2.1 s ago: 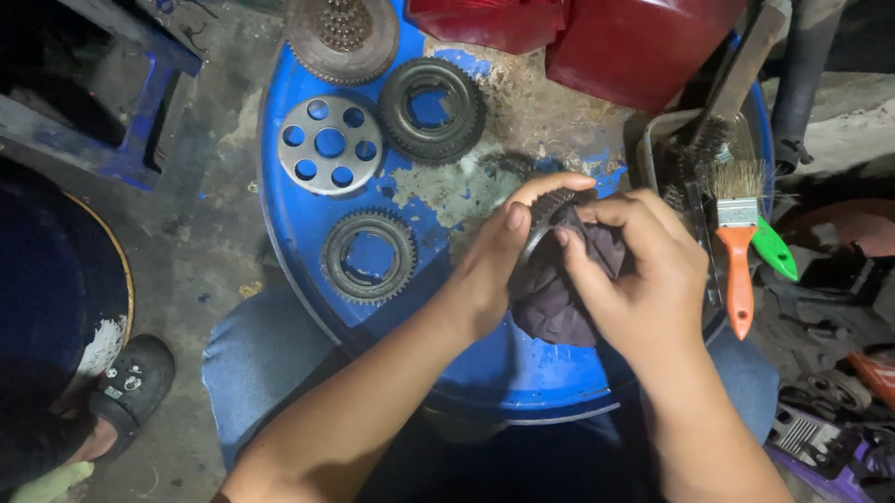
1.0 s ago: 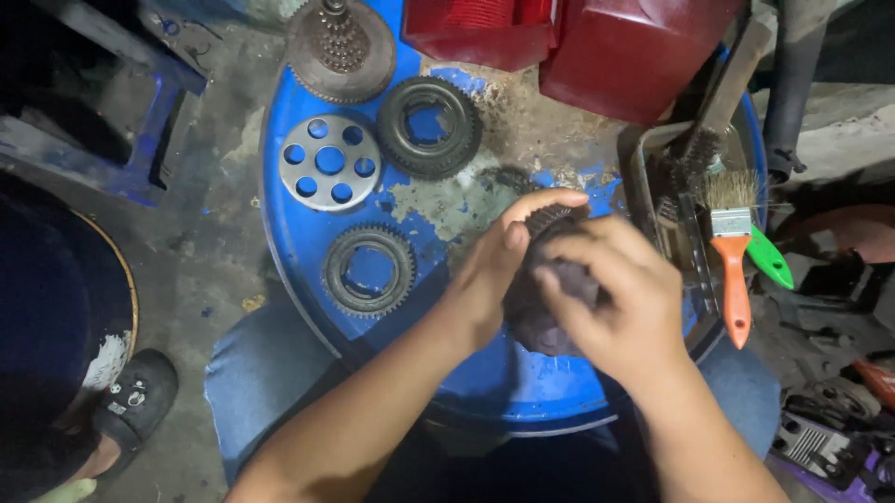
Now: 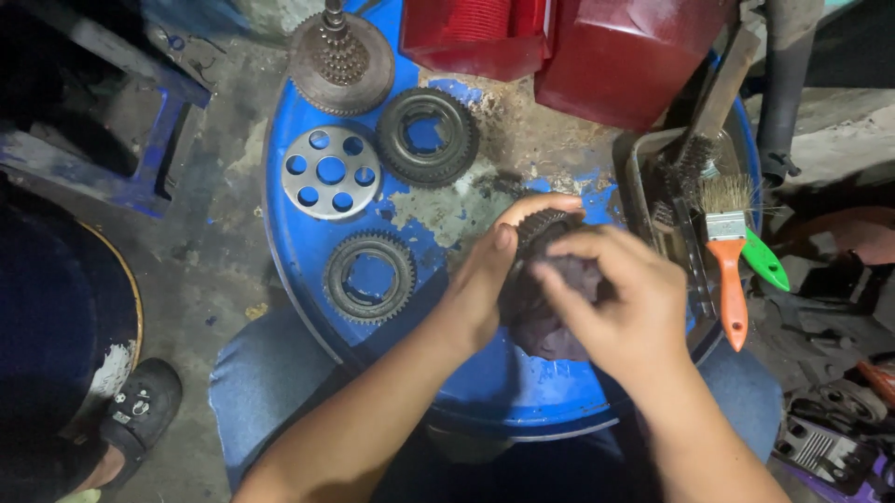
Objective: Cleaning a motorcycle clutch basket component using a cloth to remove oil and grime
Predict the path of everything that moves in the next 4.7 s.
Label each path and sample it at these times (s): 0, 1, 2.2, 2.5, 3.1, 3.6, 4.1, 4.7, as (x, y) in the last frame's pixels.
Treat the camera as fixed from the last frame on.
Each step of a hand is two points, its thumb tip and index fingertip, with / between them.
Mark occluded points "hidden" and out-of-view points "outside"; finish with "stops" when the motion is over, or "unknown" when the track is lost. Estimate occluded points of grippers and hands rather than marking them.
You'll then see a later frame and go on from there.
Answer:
dark steel ring gear: (541, 250) (544, 249) (534, 253) (537, 259) (515, 248) (517, 253) (532, 260) (531, 254)
dark purple cloth: (557, 307) (552, 310) (547, 312) (570, 293) (548, 311) (570, 294) (559, 305) (543, 312)
left hand: (503, 231)/(572, 208) (512, 246)/(575, 211) (473, 225)/(566, 202) (506, 244)/(581, 208) (459, 206)/(542, 186) (461, 198)/(552, 192) (498, 229)/(578, 209) (482, 218)/(562, 204)
right hand: (536, 269)/(551, 255) (529, 290)/(531, 278) (519, 295)/(528, 278) (577, 239)/(594, 239) (527, 311)/(523, 298) (574, 233)/(589, 227) (556, 270)/(555, 253) (516, 304)/(508, 289)

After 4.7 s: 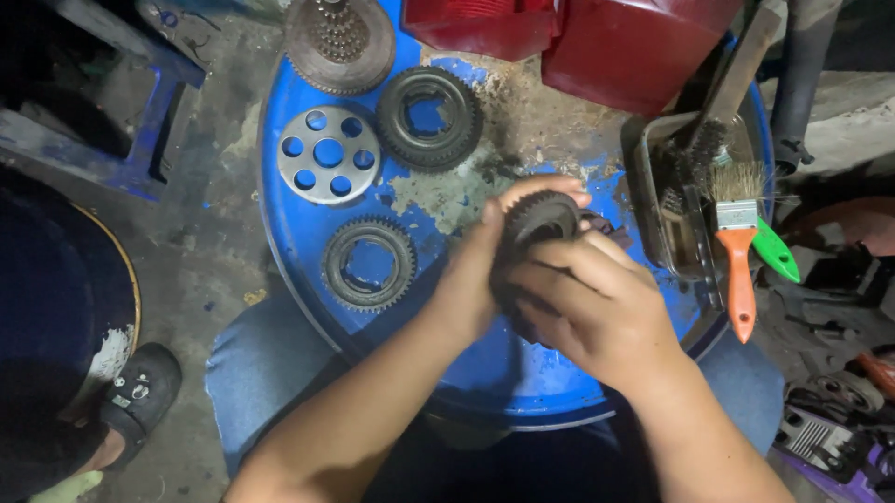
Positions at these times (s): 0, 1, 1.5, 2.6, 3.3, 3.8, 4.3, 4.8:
dark steel ring gear: (537, 243) (535, 242) (546, 247) (537, 254) (547, 241) (519, 236) (522, 239) (538, 251)
dark purple cloth: (548, 303) (550, 304) (572, 288) (571, 293) (554, 297) (555, 303) (573, 299) (573, 290)
left hand: (487, 204)/(570, 191) (470, 203)/(568, 184) (520, 245)/(589, 201) (513, 215)/(596, 200) (508, 228)/(591, 196) (454, 193)/(550, 170) (465, 195)/(559, 177) (508, 229)/(586, 197)
right hand: (520, 294)/(512, 279) (518, 295)/(522, 271) (570, 241)/(588, 242) (566, 249)/(572, 235) (555, 267)/(549, 247) (532, 307)/(527, 287) (555, 280)/(568, 258) (569, 239)/(585, 234)

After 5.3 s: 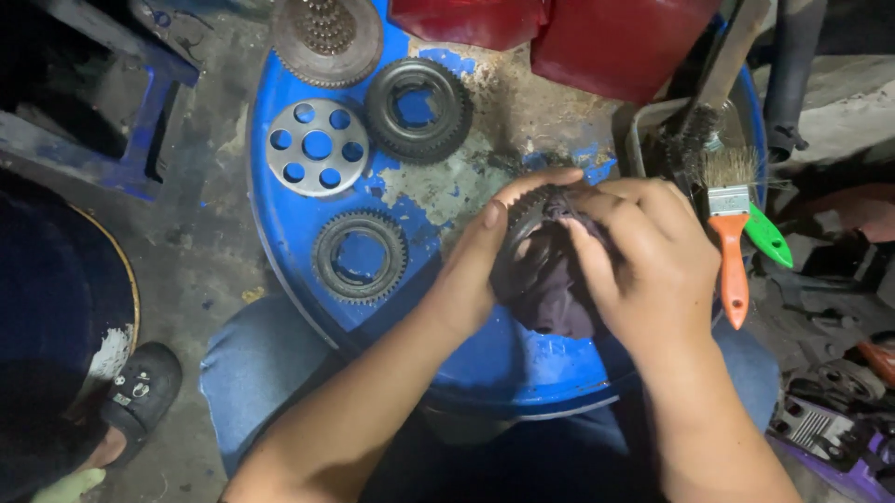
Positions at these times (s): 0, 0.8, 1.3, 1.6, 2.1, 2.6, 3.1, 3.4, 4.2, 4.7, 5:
dark purple cloth: (565, 279) (556, 308) (555, 282) (565, 279) (558, 279) (555, 283) (552, 288) (548, 284) (555, 284) (544, 287) (553, 276)
left hand: (494, 207)/(571, 177) (507, 223)/(583, 194) (498, 200)/(566, 183) (503, 199)/(573, 182) (494, 184)/(574, 177) (499, 188)/(575, 180) (503, 187)/(584, 182) (500, 191)/(574, 183) stops
right hand: (572, 214)/(580, 207) (545, 283)/(526, 261) (537, 236)/(544, 224) (563, 226)/(563, 212) (551, 220)/(555, 207) (545, 242)/(544, 234) (531, 259)/(528, 250) (527, 252)/(530, 236) (536, 251)/(543, 234) (522, 262)/(529, 252) (540, 226)/(551, 219)

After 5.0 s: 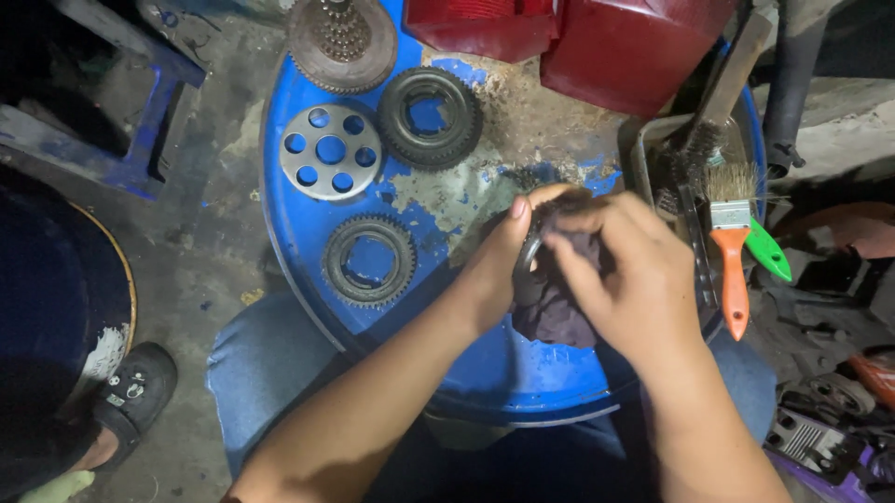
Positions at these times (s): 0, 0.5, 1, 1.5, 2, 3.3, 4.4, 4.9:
dark purple cloth: (564, 285) (576, 282) (556, 298) (571, 301) (558, 299) (571, 288) (548, 308) (575, 297)
left hand: (518, 199)/(586, 196) (521, 198)/(587, 194) (509, 192)/(585, 198) (508, 186)/(586, 191) (510, 192)/(587, 198) (515, 196)/(577, 196) (492, 187)/(570, 191) (515, 203)/(585, 201)
right hand: (552, 236)/(563, 229) (577, 218)/(602, 224) (537, 293)/(529, 279) (575, 287)/(586, 263) (533, 288)/(538, 274) (581, 223)/(590, 222) (522, 293)/(517, 284) (584, 259)/(601, 248)

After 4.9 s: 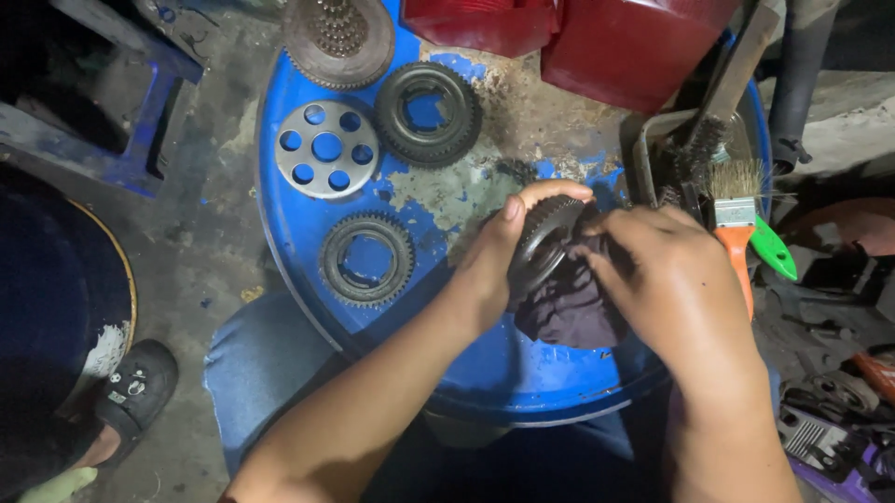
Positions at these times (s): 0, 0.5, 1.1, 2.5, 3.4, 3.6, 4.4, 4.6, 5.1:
dark purple cloth: (575, 295) (553, 303) (577, 287) (561, 292) (560, 289) (572, 276) (564, 286) (569, 277) (569, 280)
left hand: (512, 200)/(585, 197) (501, 193)/(586, 198) (514, 193)/(583, 194) (514, 197)/(583, 194) (519, 197)/(582, 195) (522, 195)/(581, 187) (522, 200)/(576, 192) (516, 202)/(567, 182) (521, 200)/(574, 188)
right hand: (584, 257)/(602, 245) (528, 291)/(524, 287) (586, 225)/(598, 216) (535, 264)/(542, 252) (538, 259)/(544, 244) (577, 210)/(593, 205) (544, 247)/(553, 232) (571, 212)/(586, 211) (575, 213)/(592, 211)

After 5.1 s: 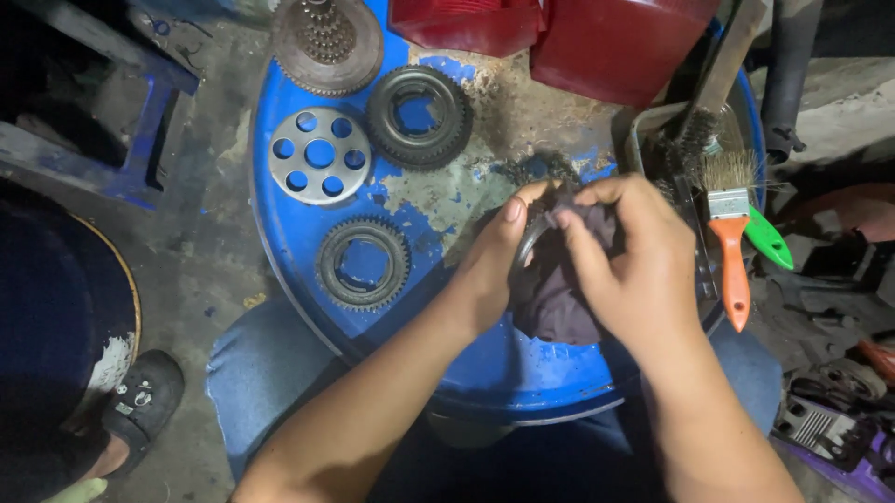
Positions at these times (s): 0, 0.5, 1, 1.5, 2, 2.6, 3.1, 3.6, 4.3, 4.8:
dark purple cloth: (564, 278) (565, 275) (568, 279) (568, 280) (565, 280) (567, 281) (571, 283) (566, 281) (553, 293) (558, 288)
right hand: (567, 212)/(583, 209) (570, 209)/(585, 206) (572, 212)/(586, 208) (573, 217)/(588, 212) (557, 229)/(573, 222) (568, 224)/(586, 213) (575, 218)/(590, 210) (561, 226)/(575, 216) (532, 270)/(528, 262) (534, 258)/(541, 243)

